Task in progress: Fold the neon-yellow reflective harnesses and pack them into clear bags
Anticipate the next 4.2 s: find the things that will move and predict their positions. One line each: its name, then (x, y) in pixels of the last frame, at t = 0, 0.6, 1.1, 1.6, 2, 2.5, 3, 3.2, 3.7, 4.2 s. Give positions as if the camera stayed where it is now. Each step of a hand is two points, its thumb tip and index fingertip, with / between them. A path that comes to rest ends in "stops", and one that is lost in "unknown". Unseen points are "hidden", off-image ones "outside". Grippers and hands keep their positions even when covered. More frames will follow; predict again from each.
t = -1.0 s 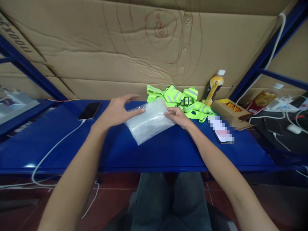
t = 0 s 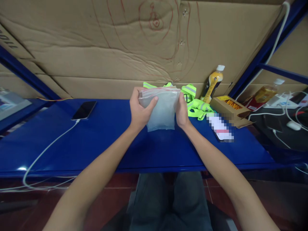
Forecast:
stack of clear zip bags: (161, 109) (163, 111) (167, 115) (165, 118) (162, 120) (124, 112) (117, 117) (116, 112) stops
neon-yellow reflective harness: (170, 93) (170, 93) (170, 93) (170, 93) (170, 93) (170, 93) (170, 93) (162, 94) (166, 83) (166, 27)
left hand: (162, 97)/(149, 94) (158, 96)/(154, 96) (156, 94)/(154, 95) (156, 94)/(154, 98) (157, 95)/(156, 100) (124, 93)/(121, 100) (135, 106)/(128, 100) (140, 110)/(133, 101) (137, 109)/(132, 101) (152, 23)/(156, 51)
right hand: (176, 91)/(166, 90) (172, 93)/(168, 96) (173, 90)/(170, 101) (166, 96)/(171, 107) (167, 94)/(168, 104) (164, 102)/(165, 112) (166, 101)/(169, 87) (166, 99)/(171, 90) (181, 80)/(180, 77) (187, 55)/(184, 24)

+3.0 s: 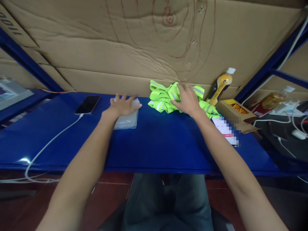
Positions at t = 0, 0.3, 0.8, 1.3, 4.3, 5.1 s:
stack of clear zip bags: (127, 117) (128, 111) stops
neon-yellow reflective harness: (172, 94) (170, 94) (176, 83) (195, 17) (230, 58) (222, 54)
left hand: (140, 104)/(132, 98) (144, 108)/(137, 99) (141, 107)/(137, 99) (171, 21)/(169, 49) (185, 91)/(178, 82) unknown
right hand: (172, 101)/(176, 87) (171, 99)/(177, 90) (189, 81)/(188, 78) (201, 57)/(203, 24) (196, 73)/(196, 76) (196, 54)/(196, 63)

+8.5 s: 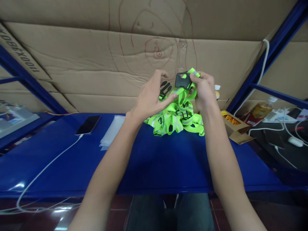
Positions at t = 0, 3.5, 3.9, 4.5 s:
neon-yellow reflective harness: (174, 108) hidden (159, 139) (159, 131)

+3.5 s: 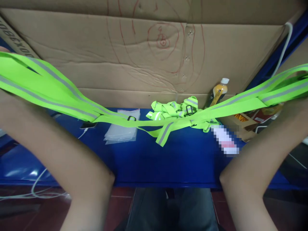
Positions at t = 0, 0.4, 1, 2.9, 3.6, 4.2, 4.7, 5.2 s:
neon-yellow reflective harness: hidden (162, 136) (162, 128) (167, 118) (168, 117) (164, 121) (171, 114) (168, 112)

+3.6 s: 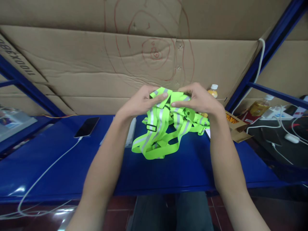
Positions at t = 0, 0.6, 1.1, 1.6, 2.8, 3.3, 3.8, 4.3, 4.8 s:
neon-yellow reflective harness: (163, 122) (159, 126) (165, 120) (163, 118) (170, 120) (170, 121) (168, 108) stops
left hand: (174, 96)/(164, 105) (172, 104)/(160, 111) (163, 92)/(157, 102) (167, 84)/(161, 102) (186, 93)/(179, 98) (176, 79)/(177, 97) (168, 85)/(162, 94) (172, 103)/(170, 92) (169, 77)/(174, 91)
right hand: (167, 107)/(181, 105) (165, 78)/(169, 88) (167, 76)/(170, 95) (169, 99)/(176, 103) (167, 118)/(176, 114) (165, 115)/(166, 111) (168, 96)/(159, 91) (167, 108)/(172, 104) (164, 104)/(163, 98)

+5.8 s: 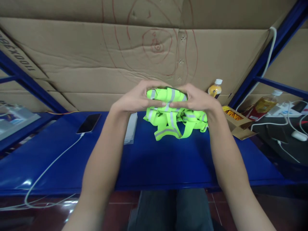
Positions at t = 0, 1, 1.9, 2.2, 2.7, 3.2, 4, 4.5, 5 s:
neon-yellow reflective harness: (167, 104) (166, 95) (160, 92) (163, 113) (172, 126) (171, 132) (169, 127) stops
left hand: (170, 108)/(171, 93) (170, 100)/(166, 84) (161, 81)/(159, 84) (167, 119)/(166, 102) (175, 131)/(172, 116) (172, 130)/(173, 118) (176, 130)/(169, 118) (178, 132)/(170, 120) (175, 130)/(169, 120)
right hand: (167, 109)/(172, 104) (165, 107)/(165, 92) (163, 94)/(159, 84) (165, 126)/(164, 101) (174, 120)/(173, 118) (171, 127)/(168, 124) (174, 123)/(167, 121) (180, 118)/(169, 116) (169, 127)/(170, 116)

